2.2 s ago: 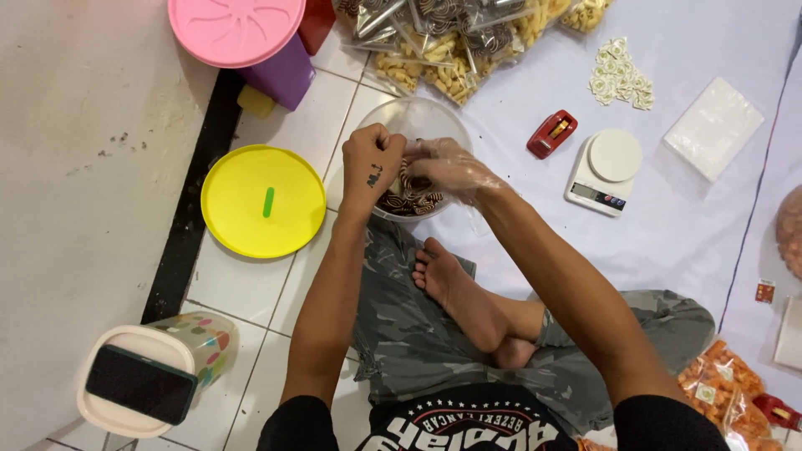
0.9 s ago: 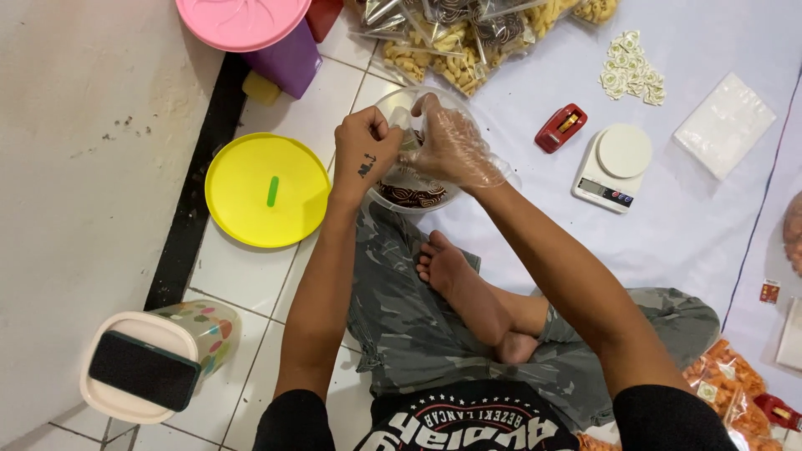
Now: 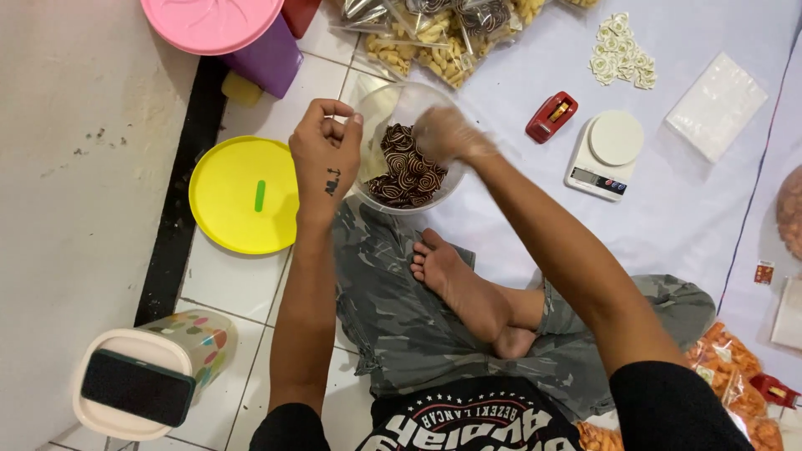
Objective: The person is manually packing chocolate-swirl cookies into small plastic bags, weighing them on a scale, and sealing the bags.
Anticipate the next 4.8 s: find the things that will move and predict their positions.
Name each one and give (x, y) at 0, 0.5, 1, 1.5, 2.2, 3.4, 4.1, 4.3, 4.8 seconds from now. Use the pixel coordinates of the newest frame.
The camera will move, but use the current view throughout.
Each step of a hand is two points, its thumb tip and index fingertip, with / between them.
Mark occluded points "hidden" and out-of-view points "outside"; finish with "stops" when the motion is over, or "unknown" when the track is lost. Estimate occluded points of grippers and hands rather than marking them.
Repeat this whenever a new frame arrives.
small clear plastic bag: (376, 135) (384, 137) (393, 147) (383, 150) (382, 145) (383, 155) (389, 160) (391, 150) (396, 137)
handful of chocolate-swirl cookies: hidden hidden hidden (389, 133) (376, 151) hidden hidden hidden hidden
left hand: (351, 119)/(351, 117) (360, 121)/(361, 121) (366, 132)/(368, 132) (362, 135)/(370, 125) (345, 130)/(357, 120) (357, 135)/(363, 120) (357, 138)/(351, 106) (365, 147)/(368, 111) (371, 148)/(362, 109)
right hand: (419, 131)/(415, 137) (388, 168)/(386, 159) (426, 170)/(425, 149) (401, 150)/(386, 134) (421, 154)/(408, 138) (381, 144)/(366, 131) (418, 186)/(413, 136) (411, 128)/(398, 103) (420, 155)/(419, 132)

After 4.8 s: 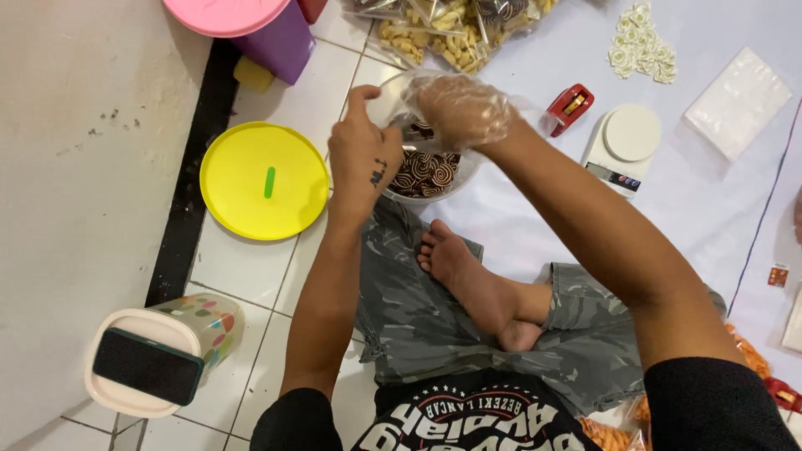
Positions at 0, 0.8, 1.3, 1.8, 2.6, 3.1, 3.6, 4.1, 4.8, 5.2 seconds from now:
small clear plastic bag: (409, 123) (412, 108) (418, 130) (391, 120) (420, 119) (411, 114) (401, 114) (401, 111) (425, 103) (423, 96)
left hand: (383, 133)/(375, 93) (399, 140)/(399, 89) (379, 125)/(368, 83) (329, 97)/(331, 81) (381, 106)/(379, 94) (381, 107)/(380, 97) (385, 109)/(383, 96) (386, 118)/(367, 89) (393, 81)/(393, 66) (382, 74)/(381, 75)
right hand: (432, 141)/(432, 118) (458, 147)/(401, 85) (449, 54)/(420, 66) (455, 126)/(455, 135) (461, 107)/(457, 105) (426, 103)/(430, 100) (406, 122)/(414, 102) (404, 66)/(409, 81) (445, 58)/(441, 74) (436, 63)/(447, 42)

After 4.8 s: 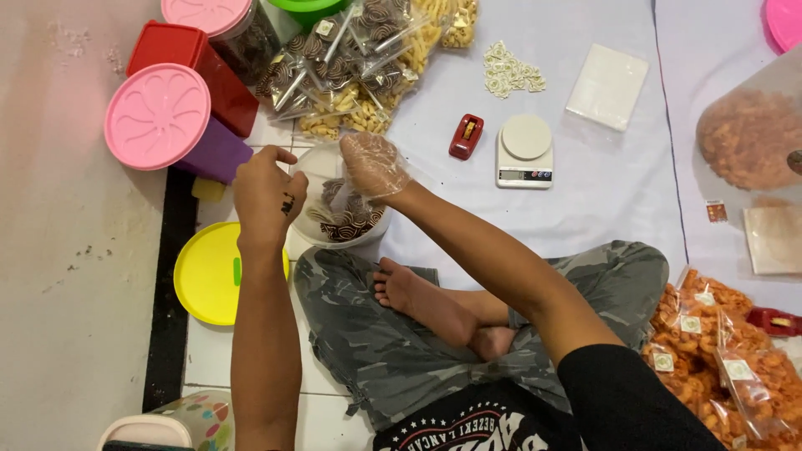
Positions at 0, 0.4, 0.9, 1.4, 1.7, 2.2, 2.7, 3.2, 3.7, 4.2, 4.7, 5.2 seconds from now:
small clear plastic bag: (331, 185) (331, 180) (320, 178) (316, 185) (311, 182) (311, 182) (307, 179) (304, 191) (305, 191) (315, 184) (314, 178) (300, 178)
left hand: (294, 179)/(291, 168) (287, 176)/(287, 176) (277, 188)/(273, 196) (273, 190)/(274, 197) (277, 188)/(277, 195) (286, 192)/(285, 199) (290, 197)/(290, 206) (290, 200)/(293, 210) (287, 198)/(293, 212) (285, 189)/(282, 201) (267, 167)/(267, 170) (262, 181)/(262, 185)
right hand: (334, 147)/(342, 158) (334, 152)/(338, 134) (338, 142)/(342, 151) (381, 230)/(380, 211) (378, 232)/(377, 224) (401, 232)/(400, 221) (381, 213)/(375, 211) (286, 185)/(291, 181) (304, 184)/(294, 168) (342, 149)/(336, 152) (344, 150)/(354, 157) (310, 142)/(313, 142)

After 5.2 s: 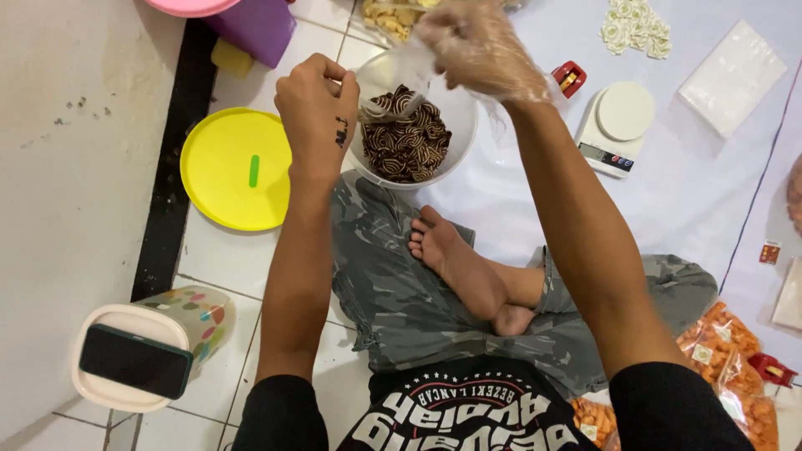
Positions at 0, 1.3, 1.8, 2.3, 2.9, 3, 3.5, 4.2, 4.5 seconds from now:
small clear plastic bag: (393, 90) (574, 64) (644, 109) (605, 140) (580, 151) (587, 148) (633, 117) (580, 152) (580, 152)
left hand: (347, 78)/(345, 83) (563, 11)/outside (631, 75)/(631, 78) (577, 167)/(582, 164) (551, 161)/(544, 174) (559, 150)/(555, 163) (625, 91)/(611, 112) (546, 180)/(528, 187) (548, 180)/(521, 186)
right hand: (424, 47)/(422, 49) (672, 44)/(651, 21) (713, 102)/(701, 95) (622, 180)/(625, 168) (601, 174)/(593, 182) (619, 164)/(610, 173) (700, 119)/(691, 135) (612, 181)/(594, 197) (613, 188)/(594, 204)

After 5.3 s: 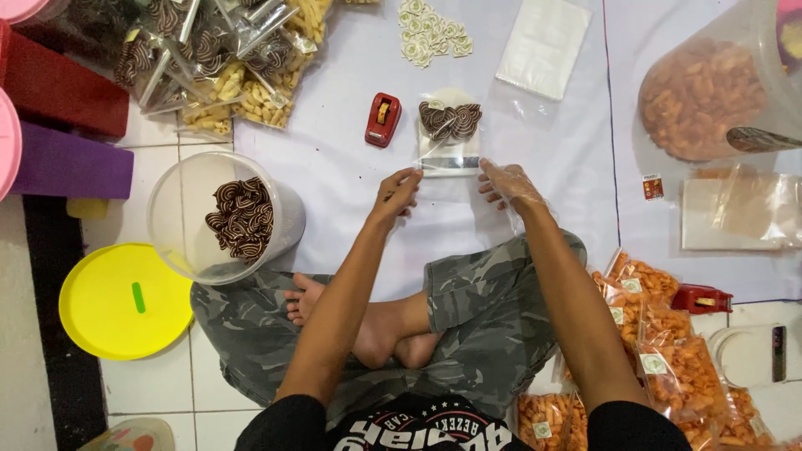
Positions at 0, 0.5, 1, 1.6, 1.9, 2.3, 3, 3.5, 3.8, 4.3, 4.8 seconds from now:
small clear plastic bag: (450, 135) (435, 170) (360, 217) (337, 261) (361, 274) hidden hidden (326, 268) (321, 268) stops
chocolate-swirl cookie: hidden hidden hidden hidden hidden hidden hidden (280, 268) (311, 263) (310, 259) hidden
left hand: (420, 171)/(413, 177) (421, 140)/(415, 165) (341, 216)/(327, 225) (314, 256)/(312, 257) (342, 264)/(339, 258) (302, 284)/(302, 279) (332, 254)/(337, 243) (301, 249)/(303, 244) (292, 254)/(300, 248) (291, 258)/(297, 250) (286, 255)/(292, 244)
right hand: (485, 163)/(484, 179) (489, 140)/(498, 160) (374, 215)/(382, 214) (325, 253)/(337, 243) (197, 224)/(190, 215) (202, 192)/(208, 194) (236, 199)/(243, 196) (285, 273)/(295, 266) (316, 271)/(324, 267) (316, 256)/(335, 251) (333, 266)/(340, 263)

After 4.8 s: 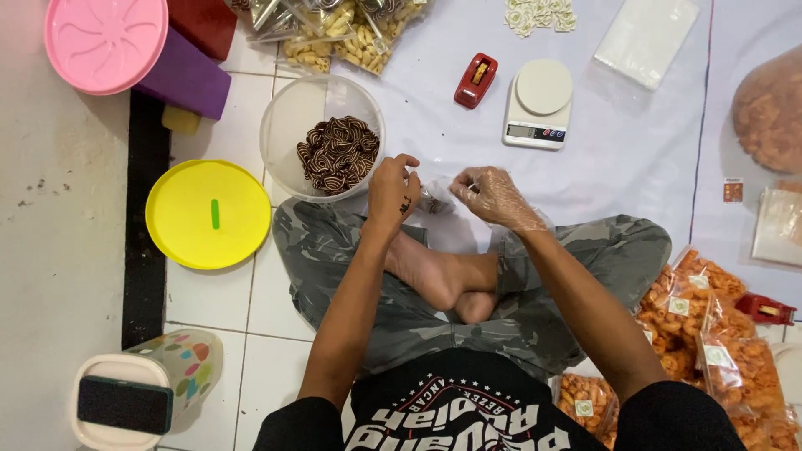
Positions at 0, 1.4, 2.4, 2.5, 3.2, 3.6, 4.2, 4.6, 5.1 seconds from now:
small clear plastic bag: (434, 190) (570, 48) (551, 85) (569, 76) (540, 91) (546, 102) (546, 102) (536, 112) (541, 103)
left hand: (412, 175)/(416, 168) (519, 63)/(521, 56) (502, 101)/(502, 119) (518, 60)/(517, 81) (494, 114)/(490, 127) (485, 136)/(475, 152) (489, 104)/(482, 120) (494, 80)/(481, 97) (498, 80)/(492, 85)
right hand: (457, 189)/(459, 191) (607, 65)/(604, 73) (570, 106)/(564, 120) (599, 65)/(592, 86) (558, 125)/(555, 139) (562, 140)/(561, 157) (573, 152)/(560, 173) (501, 138)/(495, 161) (492, 148)/(484, 158)

